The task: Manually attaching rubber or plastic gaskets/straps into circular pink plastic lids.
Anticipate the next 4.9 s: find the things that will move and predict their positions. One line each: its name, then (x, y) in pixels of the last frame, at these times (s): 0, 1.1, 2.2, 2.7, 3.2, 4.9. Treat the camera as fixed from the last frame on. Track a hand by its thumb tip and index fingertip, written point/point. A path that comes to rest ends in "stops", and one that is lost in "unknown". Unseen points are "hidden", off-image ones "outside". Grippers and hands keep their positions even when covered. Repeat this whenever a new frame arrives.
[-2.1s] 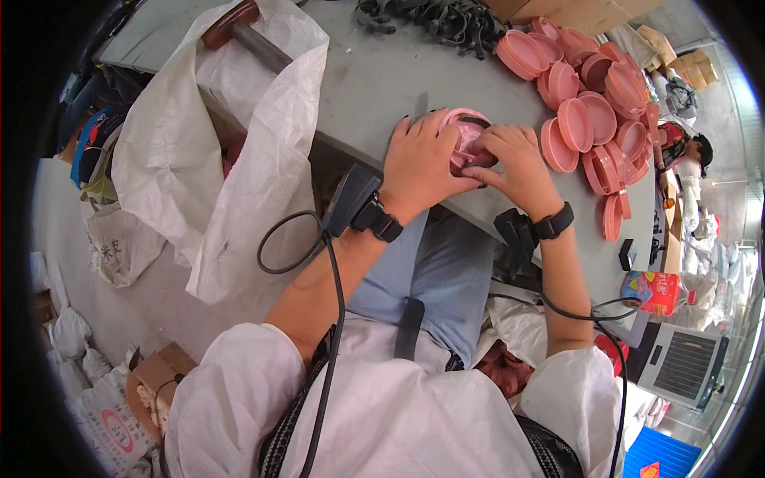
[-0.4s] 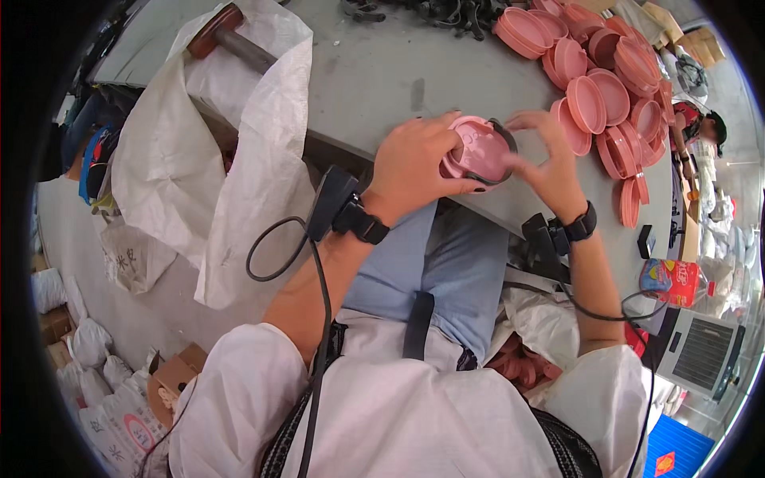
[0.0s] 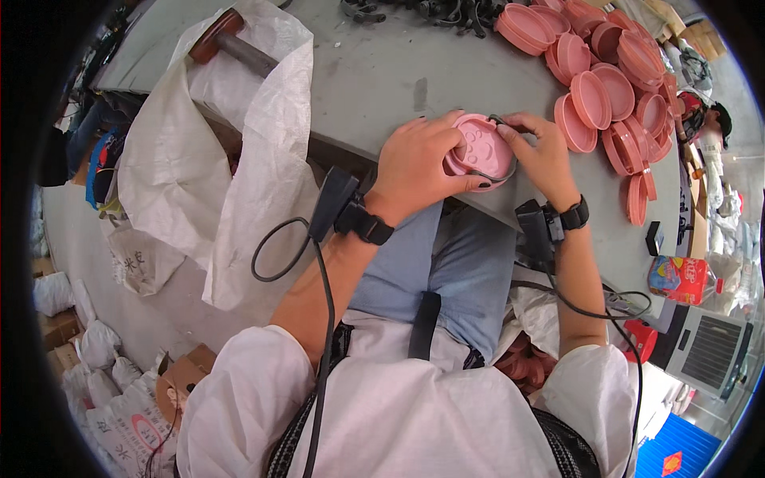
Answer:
round pink plastic lid: (479, 151) (479, 165) (483, 170) (486, 164) (474, 161) (236, 162)
curved dark gray strap: (512, 161) (503, 189) (509, 180) (503, 167) (499, 149) hidden
left hand: (470, 183)/(454, 150) (476, 199)/(458, 163) (509, 176)/(510, 118) (499, 178)/(498, 127) (496, 161)/(495, 125) (219, 165)/(202, 152)
right hand: (500, 129)/(503, 119) (487, 144)/(504, 139) (483, 142)/(492, 139) (516, 138)/(502, 131) (496, 155)/(499, 133) (494, 62)/(501, 54)

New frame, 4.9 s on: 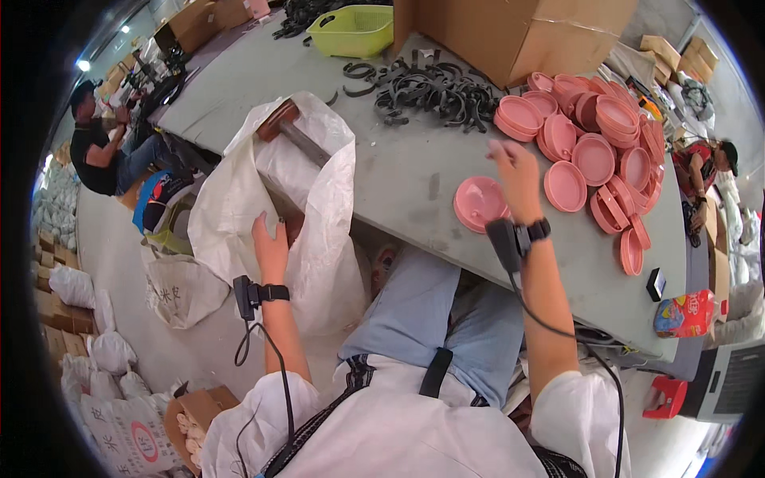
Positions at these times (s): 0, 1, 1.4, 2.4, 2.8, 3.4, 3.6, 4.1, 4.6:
round pink plastic lid: (480, 203) (487, 202) (490, 204) (484, 217) (482, 222) (479, 218) (482, 220) (477, 222) (463, 232)
curved dark gray strap: hidden (509, 202) (507, 196) (515, 203) (495, 206) (493, 203) (498, 205) (489, 204) (486, 246)
left hand: (276, 226)/(262, 213) (490, 231)/(478, 197) (489, 228)/(480, 192) (489, 245)/(486, 225) (492, 252)/(483, 233) (487, 250)/(480, 236) (486, 248)/(481, 231) (492, 260)/(486, 212) (477, 262)/(482, 220)
right hand: (493, 153)/(500, 145) (505, 224)/(507, 214) (511, 206)/(510, 205) (506, 243)/(508, 229) (501, 248)/(502, 235) (502, 245)/(494, 229) (500, 244)/(494, 226) (485, 243)/(488, 231) (479, 259)/(483, 246)

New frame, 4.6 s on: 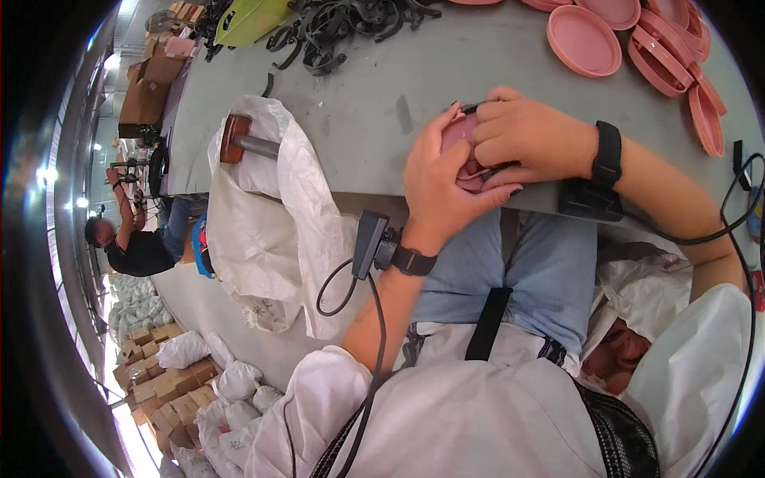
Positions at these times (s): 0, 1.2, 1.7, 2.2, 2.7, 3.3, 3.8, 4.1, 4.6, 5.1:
round pink plastic lid: (466, 153) (482, 145) (482, 147) (482, 145) (490, 148) (491, 128) (477, 139) (464, 143) (460, 144) (468, 144)
curved dark gray strap: (498, 165) (514, 148) (512, 153) (515, 151) (524, 155) (507, 126) (482, 115) (477, 115) (465, 117) (467, 173)
left hand: (500, 186)/(481, 130) (497, 172)/(442, 96) (498, 176)/(457, 103) (502, 175)/(452, 97) (508, 179)/(443, 88) (514, 143)/(507, 85) (492, 135)/(467, 94) (496, 144)/(442, 93) (478, 147)/(431, 116) (465, 116)/(438, 68)
right hand: (497, 185)/(494, 166) (474, 106)/(474, 96) (469, 118)/(482, 97) (459, 122)/(476, 106) (469, 125)/(480, 113) (496, 90)/(475, 78) (489, 110)/(467, 89) (477, 112)/(458, 92) (478, 119)/(463, 95) (495, 123)/(473, 95)

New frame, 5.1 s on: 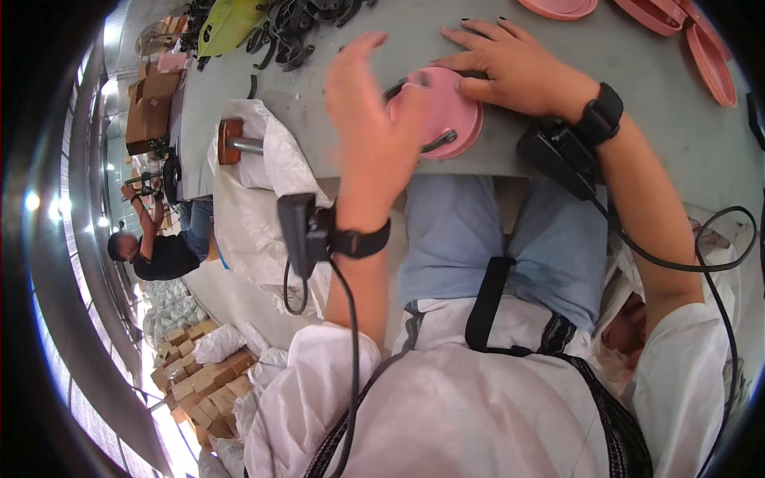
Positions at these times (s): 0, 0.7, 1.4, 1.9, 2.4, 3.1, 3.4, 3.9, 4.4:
round pink plastic lid: (438, 112) (394, 120) (287, 218) hidden hidden hidden hidden hidden hidden
round pink plastic lid: (558, 5) outside (428, 62) (428, 62) (432, 57) (433, 72) (434, 73) (440, 76) (442, 80)
curved dark gray strap: (433, 143) (401, 150) hidden hidden hidden hidden hidden hidden hidden
curved dark gray strap: hidden hidden hidden hidden outside (430, 47) (438, 47) (443, 49) (446, 48)
left hand: (421, 84)/(384, 41) (424, 139)/(378, 99) (295, 216)/(273, 213) (398, 199)/(380, 178) (464, 84)/(422, 53) (473, 107)/(435, 75) (460, 111)/(438, 86) (465, 114)/(447, 90) (456, 106)/(430, 85)
right hand: (469, 87)/(442, 61) (528, 24)/outside (449, 19)/outside outside outside (456, 106)/(464, 87) (473, 104)/(459, 79) (479, 106)/(463, 86) (456, 74)/(446, 43)

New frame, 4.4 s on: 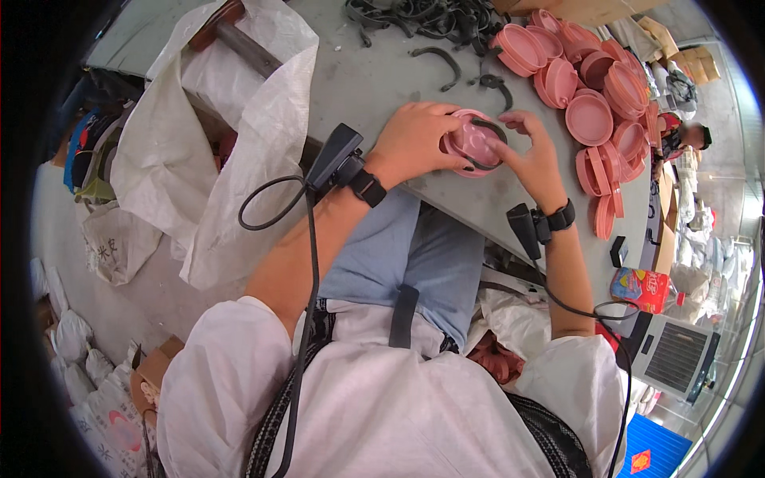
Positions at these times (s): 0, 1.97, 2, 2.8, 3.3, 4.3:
round pink plastic lid: (472, 143) (482, 145) (481, 145) (483, 157) (474, 152) (473, 148)
curved dark gray strap: (496, 131) (511, 157) (512, 156) (517, 168) (504, 154) (507, 172)
left hand: (461, 163)/(451, 136) (465, 165)/(459, 142) (463, 165)/(457, 142) (465, 172)/(460, 151) (462, 165)/(463, 128) (481, 207)/(474, 196)
right hand: (487, 149)/(497, 129) (491, 124)/(507, 127) (491, 123)/(508, 126) (492, 135)/(513, 138) (519, 146)/(521, 128) (420, 275)/(429, 200)

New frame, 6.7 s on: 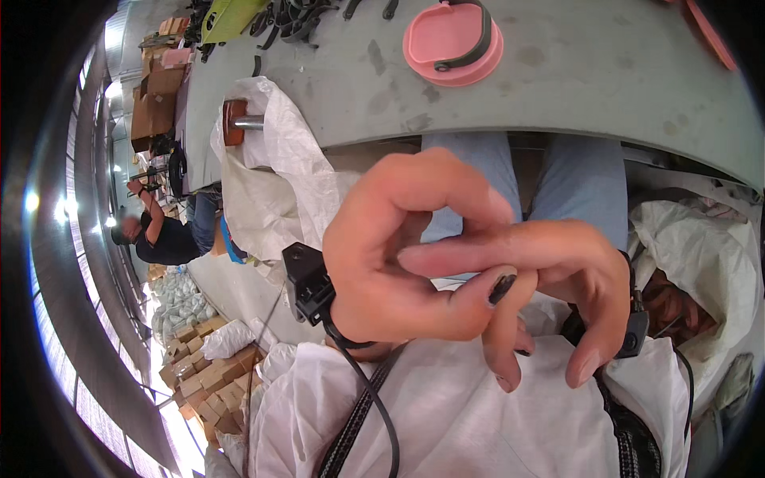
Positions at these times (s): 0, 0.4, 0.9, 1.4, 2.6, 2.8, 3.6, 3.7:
round pink plastic lid: (452, 43) (452, 43) (452, 43) (452, 43) (471, 84) (459, 89) (428, 108) (426, 107)
curved dark gray strap: (483, 39) (483, 39) (483, 39) (483, 39) (501, 61) (488, 68) (437, 85) (435, 86)
left hand: (508, 282)/(473, 205) (466, 276)/(462, 238) (458, 283)/(466, 254) (463, 254)/(449, 212) (507, 119)/(442, 68) (491, 120)/(463, 74) (418, 131)/(445, 81) (416, 136)/(444, 84)
right hand: (566, 400)/(421, 253) (584, 348)/(421, 233) (575, 384)/(406, 271) (517, 355)/(411, 261) (501, 85)/(491, 88) (476, 119)/(488, 114) (426, 169)/(457, 157) (426, 171)/(452, 157)

